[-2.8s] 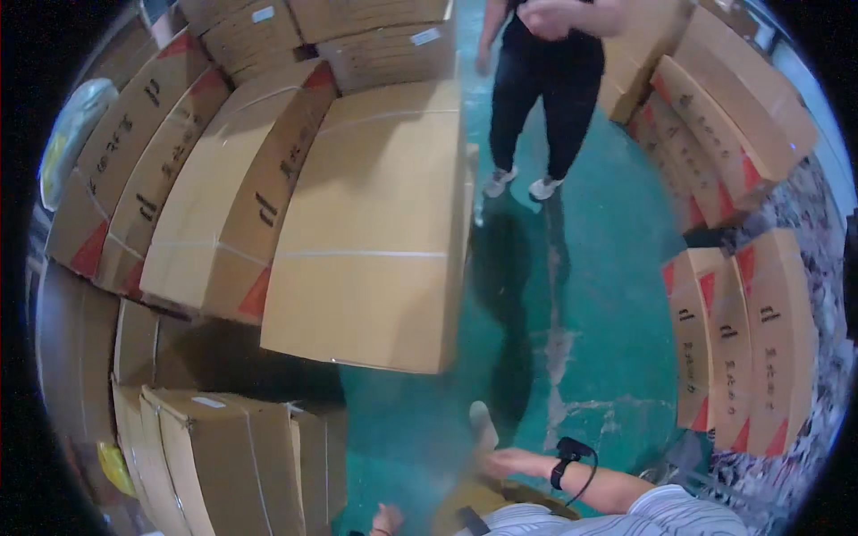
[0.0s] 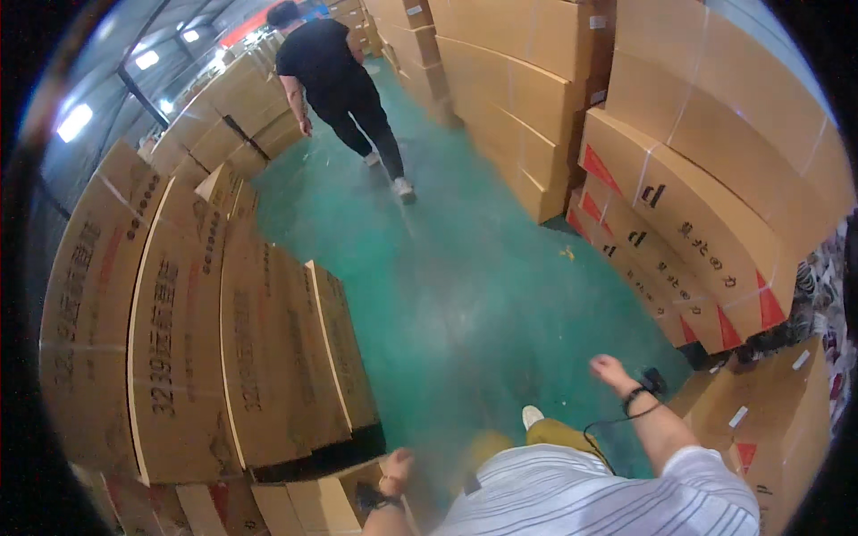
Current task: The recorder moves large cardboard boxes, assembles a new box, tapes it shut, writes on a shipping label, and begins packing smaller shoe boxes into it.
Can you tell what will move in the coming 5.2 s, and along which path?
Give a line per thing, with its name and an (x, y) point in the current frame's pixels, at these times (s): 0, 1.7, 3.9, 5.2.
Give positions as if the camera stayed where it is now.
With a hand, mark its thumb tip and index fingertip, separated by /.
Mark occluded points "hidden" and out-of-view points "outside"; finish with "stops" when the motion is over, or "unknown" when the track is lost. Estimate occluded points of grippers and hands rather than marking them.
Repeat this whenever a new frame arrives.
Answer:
left hand: (412, 458)/(406, 450) (339, 133)/(339, 138) (311, 82)/(310, 84) (310, 59)/(310, 60)
right hand: (593, 361)/(592, 366) (461, 111)/(466, 112) (323, 50)/(324, 51) (348, 43)/(351, 43)

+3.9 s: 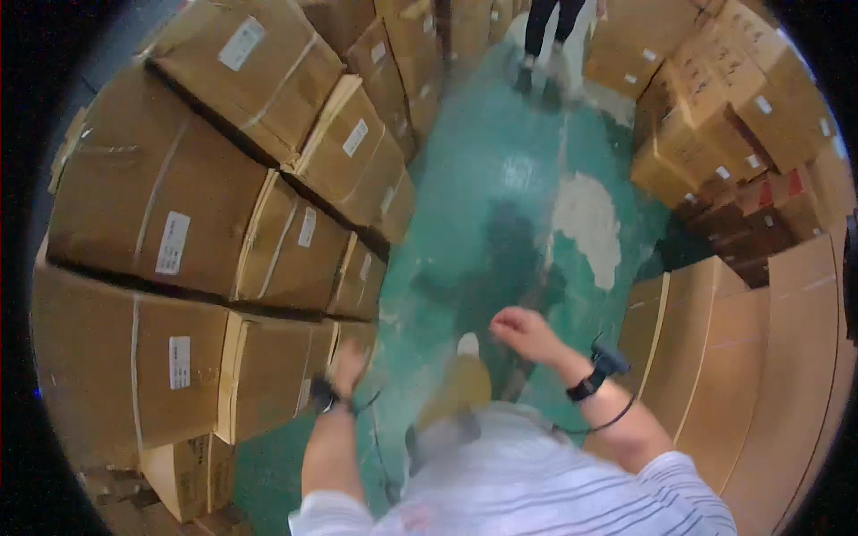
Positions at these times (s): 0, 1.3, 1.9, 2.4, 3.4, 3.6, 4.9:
left hand: (359, 352)/(354, 347) (448, 38)/(447, 42) (436, 32)/(432, 35) (455, 1)/(453, 2) outside outside outside
right hand: (496, 336)/(494, 333) (579, 99)/(583, 107) (534, 14)/(534, 18) (546, 25)/(548, 28) outside outside outside

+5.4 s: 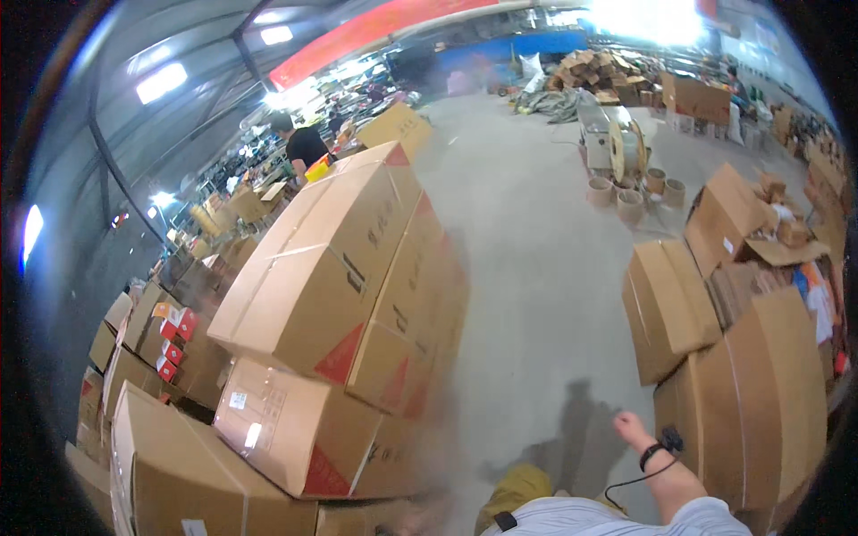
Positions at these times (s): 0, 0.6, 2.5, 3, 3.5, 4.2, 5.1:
left hand: (433, 514)/(429, 512) (482, 303)/(485, 305) (393, 227)/(395, 228) (334, 192)/(333, 195) (327, 208)/(328, 213) (277, 210)/(276, 212) (250, 231)/(250, 234)
right hand: (612, 424)/(612, 428) (635, 324)/(638, 330) (383, 157)/(383, 159) (405, 155)/(406, 156) (329, 172)/(331, 174) (330, 180)/(332, 181) (279, 204)/(281, 205)

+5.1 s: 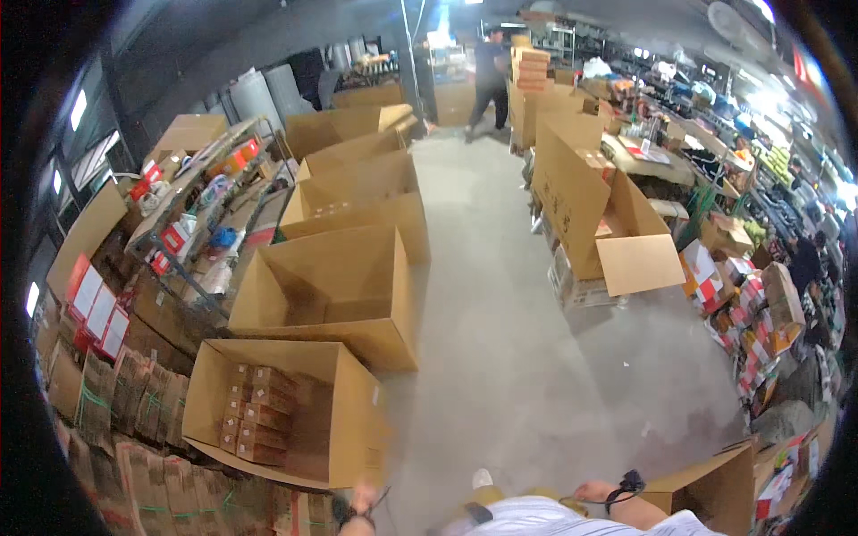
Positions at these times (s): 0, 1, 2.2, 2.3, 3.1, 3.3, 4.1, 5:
large flattened cardboard box: (332, 130) (332, 130) (332, 130) (332, 130) (332, 130) (332, 130) (324, 124) (342, 96)
left hand: (375, 483)/(370, 478) (372, 316)/(369, 323) (381, 176)/(381, 179) (382, 168)/(382, 171) (363, 119)/(357, 120) (355, 117)/(349, 118) (348, 120)/(347, 124) (359, 81)/(353, 85)
right hand: (574, 489)/(574, 486) (468, 200)/(467, 203) (421, 120)/(420, 122) (421, 117)/(420, 119) (395, 104)/(394, 105) (389, 105)/(388, 106) (349, 106)/(345, 106) (332, 88)/(329, 89)

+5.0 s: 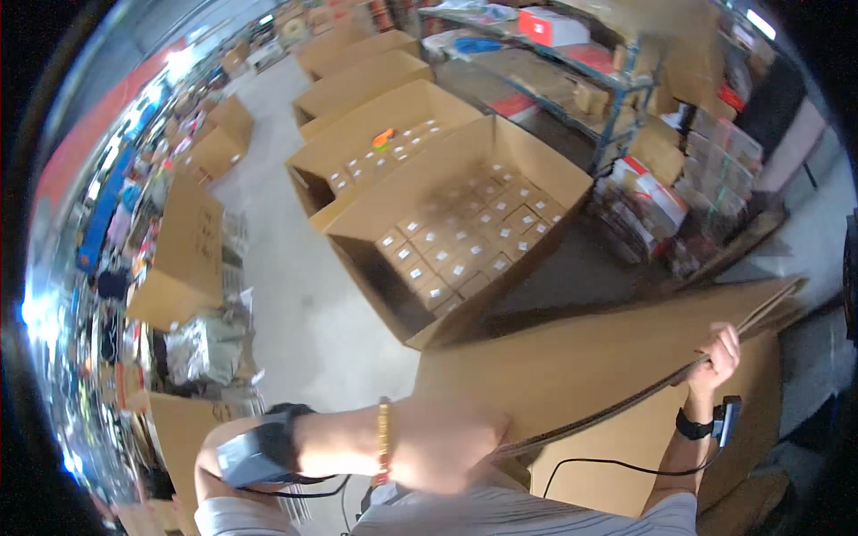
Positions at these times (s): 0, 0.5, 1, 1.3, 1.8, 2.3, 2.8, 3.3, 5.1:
large flattened cardboard box: (590, 368) (334, 401) (261, 360) (238, 341) (209, 290) (202, 241) (221, 188) (245, 147) (230, 152)
left hand: (469, 457)/(511, 420) (170, 439)/(157, 429) (156, 379)/(145, 371) (166, 325)/(160, 317) (174, 255)/(173, 251) (183, 215)/(182, 210) (192, 163)/(191, 158) (193, 157)/(190, 149) (179, 195)/(176, 203)
right hand: (689, 354)/(704, 347) (359, 427)/(425, 386) (331, 343)/(320, 329) (284, 351)/(292, 333) (201, 295)/(203, 288) (178, 245)/(179, 242) (222, 183)/(228, 185) (234, 140)/(242, 135) (227, 142)/(230, 132)

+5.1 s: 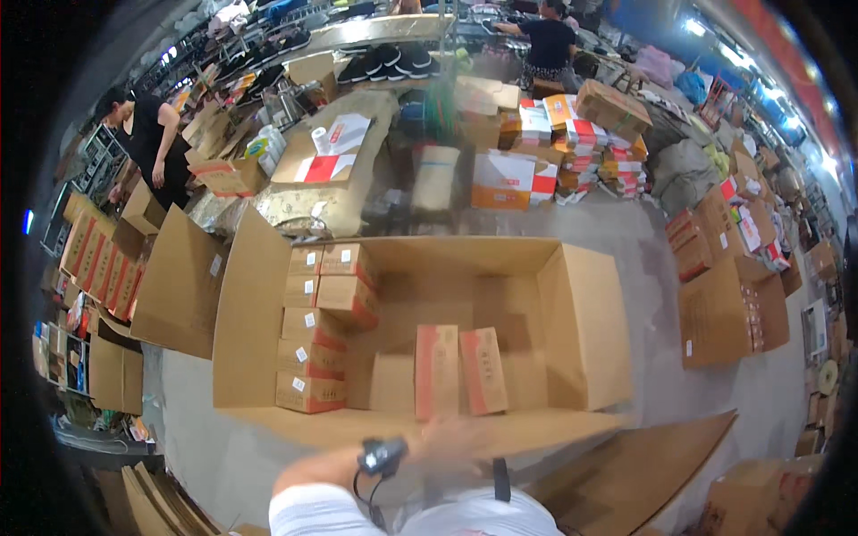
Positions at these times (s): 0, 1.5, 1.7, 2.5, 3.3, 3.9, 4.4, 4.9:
large flattened cardboard box: (627, 480) (652, 459) (649, 460) (640, 464) (638, 507) (654, 535) (730, 495) (763, 465)
left hand: (476, 472)/(489, 426) (485, 454)/(495, 435) (484, 454)/(494, 437) (483, 456)/(491, 440) (586, 461)/(616, 440) (664, 469)/(675, 462) (686, 386)/(687, 379) (777, 407)/(780, 406)

